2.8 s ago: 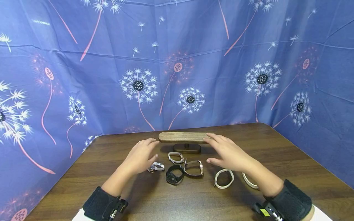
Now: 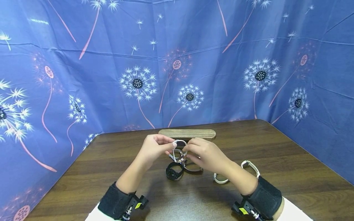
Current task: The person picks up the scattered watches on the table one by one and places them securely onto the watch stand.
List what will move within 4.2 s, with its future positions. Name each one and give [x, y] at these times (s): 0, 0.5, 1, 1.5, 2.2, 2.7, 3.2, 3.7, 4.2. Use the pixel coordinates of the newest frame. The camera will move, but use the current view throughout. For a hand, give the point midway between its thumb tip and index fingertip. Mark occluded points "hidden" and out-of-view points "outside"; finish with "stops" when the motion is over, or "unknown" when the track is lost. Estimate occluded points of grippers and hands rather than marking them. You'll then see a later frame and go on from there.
small white watch with rose-gold rim: [179, 151] [182, 145] [183, 140] [182, 139] [180, 141] [166, 133] [156, 128] [153, 129] [157, 133]
left hand: [178, 145] [176, 140] [184, 142] [185, 140] [185, 142] [171, 134] [160, 129] [156, 130] [160, 134]
right hand: [188, 155] [191, 150] [192, 147] [188, 149] [187, 149] [188, 145] [202, 132] [204, 137] [204, 136]

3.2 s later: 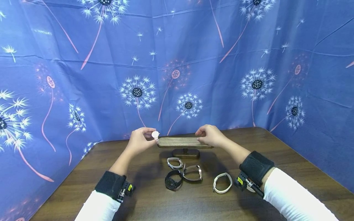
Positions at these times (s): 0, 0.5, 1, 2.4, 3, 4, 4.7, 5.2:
small white watch with rose-gold rim: [155, 136] [152, 137] [156, 140] [168, 144] [177, 143] [183, 142] stops
left hand: [159, 136] [155, 137] [159, 142] [172, 145] [181, 144] [187, 143] [177, 152] [175, 173]
right hand: [201, 139] [203, 144] [203, 143] [203, 142] [203, 143] [203, 142] [207, 151] [207, 164]

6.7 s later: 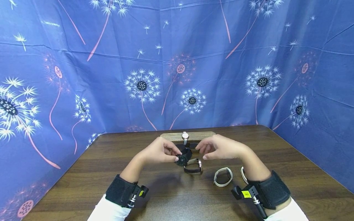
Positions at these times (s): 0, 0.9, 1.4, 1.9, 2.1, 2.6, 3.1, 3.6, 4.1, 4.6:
black watch: [184, 158] [185, 139] [187, 138] [186, 141] [186, 142] [179, 138] [157, 130] [153, 133] [157, 137] [164, 137]
left hand: [182, 159] [184, 138] [187, 139] [189, 142] [189, 143] [181, 139] [159, 131] [156, 134] [159, 137] [166, 138]
right hand: [204, 156] [190, 142] [192, 141] [191, 143] [190, 143] [194, 141] [207, 132] [214, 131] [216, 138] [216, 137]

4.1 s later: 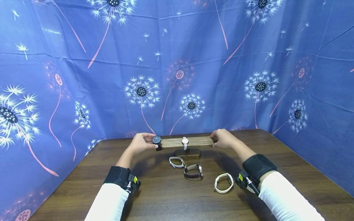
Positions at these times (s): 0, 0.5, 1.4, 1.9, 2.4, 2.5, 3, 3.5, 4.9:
black watch: [157, 142] [164, 142] [174, 143] [177, 144] stops
left hand: [159, 142] [166, 143] [176, 144] [180, 144] [180, 144] [180, 144] [176, 143] [174, 150] [178, 157]
right hand: [216, 143] [215, 142] [217, 144] [217, 144] [216, 144] [217, 145] [214, 142] [212, 152] [227, 177]

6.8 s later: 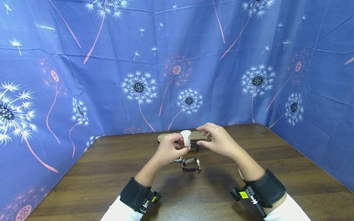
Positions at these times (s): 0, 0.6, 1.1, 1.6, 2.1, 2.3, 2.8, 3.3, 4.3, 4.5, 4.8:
chunky cream watch: [186, 138] [188, 150] [191, 139] [190, 136] [187, 134] [186, 134] [189, 137] [190, 138] [219, 128] [220, 130] [217, 133]
left hand: [190, 149] [194, 151] [192, 143] [188, 135] [191, 136] [189, 136] [193, 138] [193, 139] [172, 135] [168, 136] [163, 138]
right hand: [200, 137] [195, 144] [200, 137] [199, 142] [194, 143] [193, 143] [193, 139] [194, 139] [224, 128] [224, 131] [221, 134]

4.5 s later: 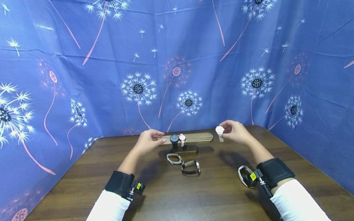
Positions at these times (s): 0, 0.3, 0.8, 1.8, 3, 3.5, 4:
chunky cream watch: [220, 132] [217, 135] [211, 137] [205, 137] [195, 138] [191, 138] [190, 138]
right hand: [224, 133] [221, 136] [215, 137] [207, 138] [197, 139] [192, 140] [191, 141]

